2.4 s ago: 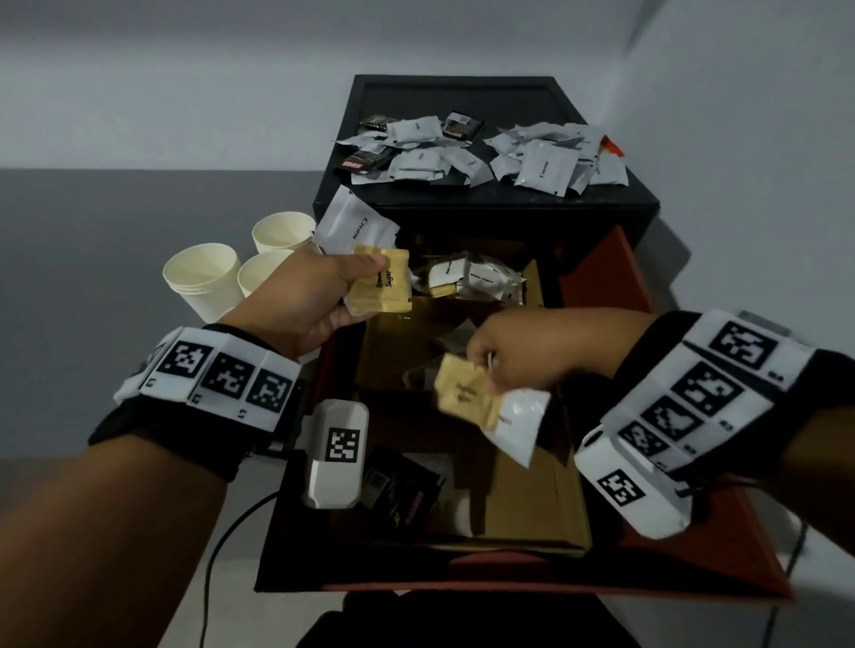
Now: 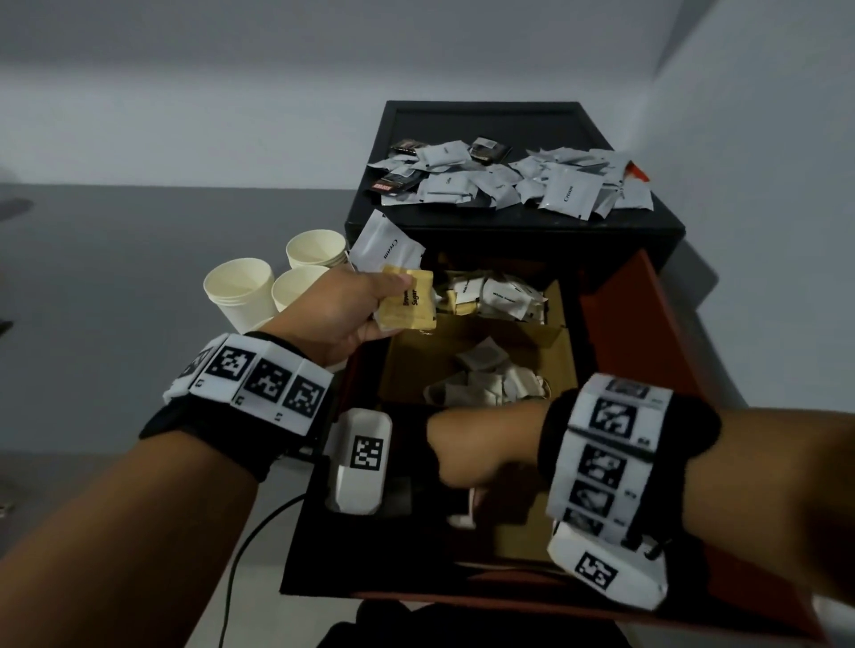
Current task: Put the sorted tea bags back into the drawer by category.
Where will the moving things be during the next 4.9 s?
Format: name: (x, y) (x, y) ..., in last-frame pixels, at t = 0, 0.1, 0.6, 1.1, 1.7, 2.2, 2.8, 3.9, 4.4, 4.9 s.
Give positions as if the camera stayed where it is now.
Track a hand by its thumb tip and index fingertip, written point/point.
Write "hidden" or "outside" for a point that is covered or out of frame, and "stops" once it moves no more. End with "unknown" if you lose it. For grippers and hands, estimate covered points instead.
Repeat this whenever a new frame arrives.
bunch of mostly white sachets: (391, 261) (390, 259) (427, 237) (454, 207) (440, 224) (430, 223) (455, 227) (387, 226) (408, 226) (418, 226)
yellow and white sachet bunch: hidden (477, 457) (484, 281) (510, 270) hidden hidden hidden hidden hidden hidden
black sachet with barcode: hidden (429, 440) (512, 234) (514, 203) (506, 240) (545, 214) (599, 198) (437, 147) stops
yellow-brown sugar sachet: (406, 299) (407, 297) (439, 290) hidden hidden hidden (500, 253) (432, 231) (489, 246) hidden
left hand: (409, 276)/(411, 272) (409, 276)/(414, 273) (444, 254)/(450, 261) (515, 219)/(526, 229) (487, 237)/(491, 234) (459, 222)/(463, 211) (501, 259)/(508, 226) (433, 233)/(424, 211) (438, 223)/(425, 209) (443, 240)/(447, 223)
right hand: (437, 484)/(444, 485) (457, 442)/(448, 433) (505, 260)/(491, 237) (515, 221)/(526, 214) (513, 252)/(505, 257) (547, 230)/(537, 223) (595, 218)/(601, 196) (480, 155)/(466, 137) (501, 248)/(501, 245) (500, 260)/(493, 260)

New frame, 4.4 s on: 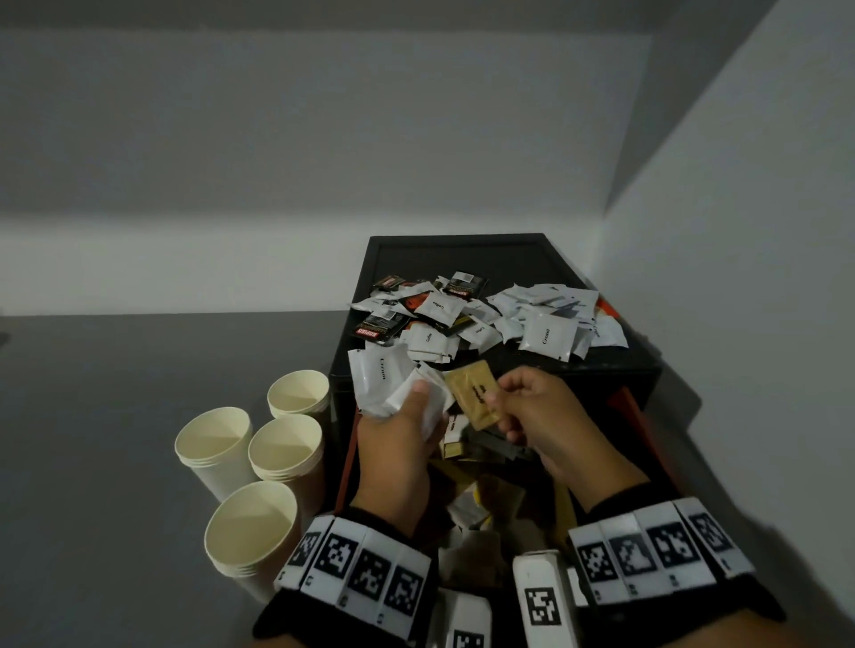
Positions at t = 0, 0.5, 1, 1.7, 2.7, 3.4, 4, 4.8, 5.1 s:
bunch of mostly white sachets: (391, 381) (402, 384) (414, 387) (430, 389) (417, 390) (428, 390) (416, 396) (450, 407) (456, 406)
yellow-brown sugar sachet: (474, 394) hidden hidden (476, 424) (476, 424) (476, 424) hidden hidden hidden
white coffee sachet: hidden (441, 403) (481, 399) (530, 366) (440, 309) stops
white cream sachet: hidden hidden hidden hidden (433, 378) (529, 289) (530, 301) stops
white cream sachet: hidden hidden hidden hidden hidden hidden (466, 382) (595, 335) (588, 343)
left hand: (421, 379)/(408, 361) (427, 395)/(431, 382) (423, 379)/(454, 378) (442, 389)/(448, 399) (450, 386)/(453, 380) (438, 387)/(443, 391) (445, 387)/(457, 389) (429, 382)/(449, 387) (395, 372)/(460, 373)
right hand: (486, 395)/(486, 394) (486, 406)/(479, 404) (488, 393)/(493, 400) (534, 372)/(539, 377) (439, 370)/(436, 353) (538, 299)/(532, 287) (469, 359)/(465, 351) (607, 339)/(611, 323) (586, 326)/(580, 322)

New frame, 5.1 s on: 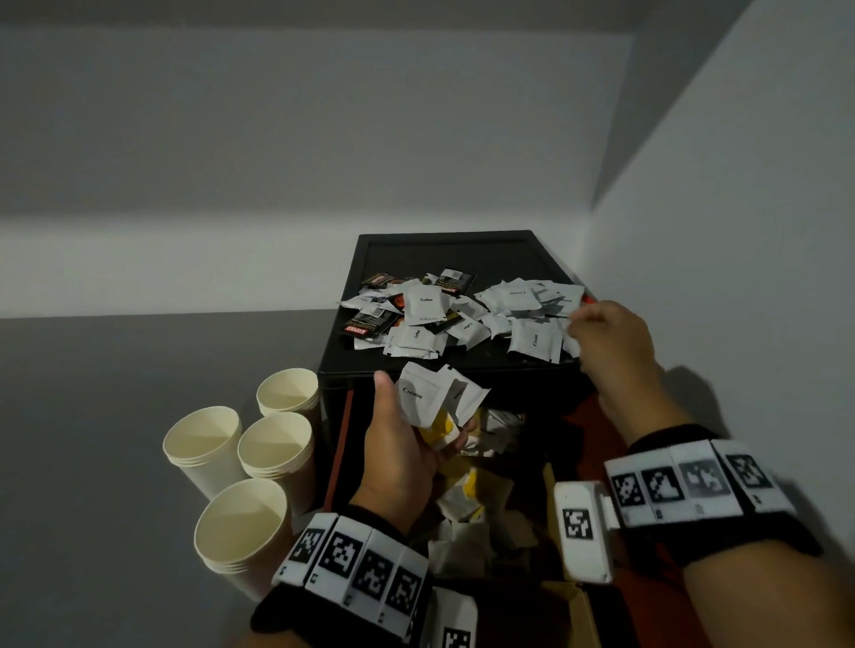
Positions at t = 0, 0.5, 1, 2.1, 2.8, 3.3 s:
bunch of mostly white sachets: (444, 401) (464, 413) hidden hidden hidden hidden
white cream sachet: (572, 337) (589, 333) stops
white cream sachet: (421, 394) (496, 354) (550, 428) (505, 340) (484, 402) (461, 395)
white coffee sachet: (462, 397) (479, 405) (466, 392) (457, 295) (470, 301) (470, 301)
tea bag with yellow tag: (441, 429) (444, 431) (454, 436) (431, 401) hidden hidden
left hand: (383, 368)/(448, 368) (434, 373)/(477, 389) (461, 420)/(448, 358) (419, 389)/(415, 387) (497, 415)/(505, 412) (479, 415)/(461, 397)
right hand: (571, 321)/(565, 316) (513, 336)/(509, 340) (499, 370)/(495, 391) (475, 299)/(471, 313) (476, 336)/(479, 352) (475, 372)/(465, 357)

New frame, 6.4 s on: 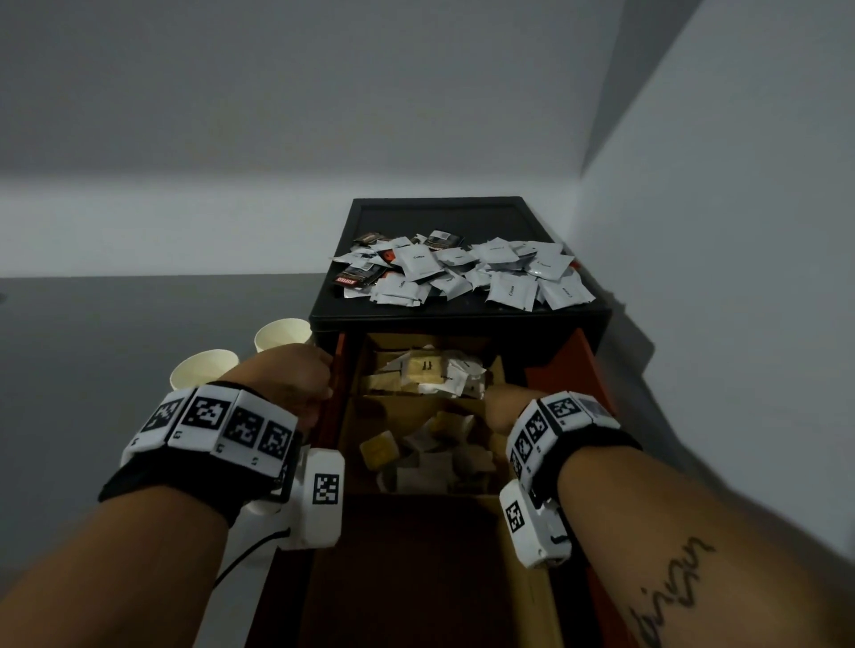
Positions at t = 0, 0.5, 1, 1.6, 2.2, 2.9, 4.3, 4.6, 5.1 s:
bunch of yellow-tagged tea bags: hidden hidden hidden hidden (385, 344) (388, 378) (372, 398) (393, 390) (382, 387)
right hand: (481, 415)/(486, 405) (480, 434)/(493, 434) (504, 440)/(510, 439) (453, 417)/(454, 411) (427, 399)/(424, 399) (431, 384)/(418, 377) (402, 402)/(388, 411) (412, 361)/(385, 363) (431, 419)/(437, 410)

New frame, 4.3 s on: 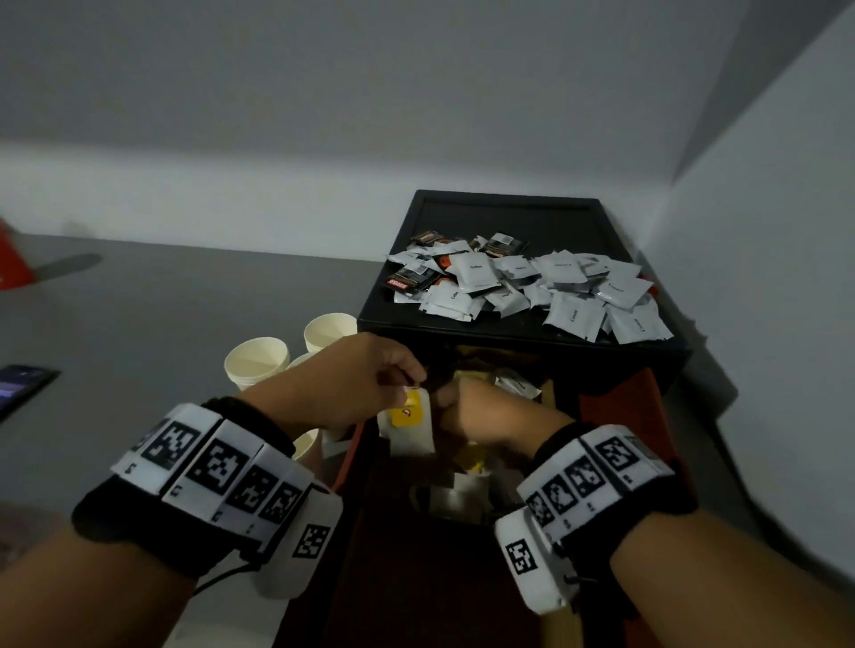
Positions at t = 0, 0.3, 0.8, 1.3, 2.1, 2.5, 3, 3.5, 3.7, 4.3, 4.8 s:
bunch of yellow-tagged tea bags: (407, 420) (430, 419) (415, 413) (371, 414) (421, 440) (419, 442) (422, 461) (423, 460) (429, 467) (405, 509) (373, 598)
left hand: (408, 393)/(428, 383) (421, 391)/(424, 389) (413, 386)/(413, 388) (382, 390)/(376, 390) (414, 409)/(416, 411) (409, 413)/(409, 416) (418, 434)/(427, 434) (419, 433)/(429, 434) (425, 441)/(446, 430) (408, 470)/(407, 467) (357, 474)/(361, 417)
right hand: (439, 421)/(424, 426) (453, 387)/(424, 389) (467, 438)/(475, 428) (450, 411)/(449, 413) (446, 389)/(452, 392) (469, 503)/(461, 464) (491, 444)/(460, 460) (471, 490)/(462, 486) (480, 443)/(461, 436) (408, 483)/(405, 456) (385, 569)/(398, 573)

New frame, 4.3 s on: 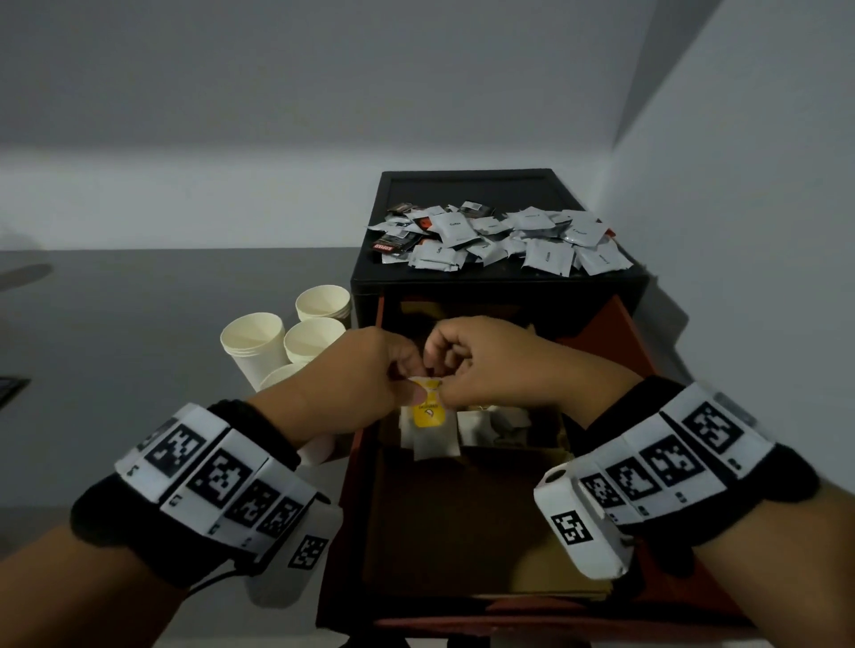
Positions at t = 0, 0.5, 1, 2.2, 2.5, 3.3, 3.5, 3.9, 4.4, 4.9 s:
bunch of yellow-tagged tea bags: (430, 418) (407, 511) (394, 533) stops
tea bag with yellow tag: hidden hidden (470, 425) (470, 425) (470, 425) (470, 425) (470, 425) (475, 428) (429, 350) (426, 349)
left hand: (424, 393)/(425, 389) (375, 410)/(369, 363) (369, 414)/(372, 368) (369, 416)/(372, 366) (369, 416)/(370, 367) (367, 415)/(370, 367) (369, 415)/(372, 366) (373, 417)/(376, 369) (402, 380)/(413, 311) (419, 333)/(424, 337)
right hand: (429, 397)/(424, 373) (411, 491)/(425, 489) (443, 545)/(447, 514) (442, 524)/(412, 509) (445, 517)/(421, 512) (459, 523)/(436, 532) (457, 553)/(418, 542) (494, 417)/(486, 411) (445, 344)/(442, 341) (437, 364)/(418, 374)

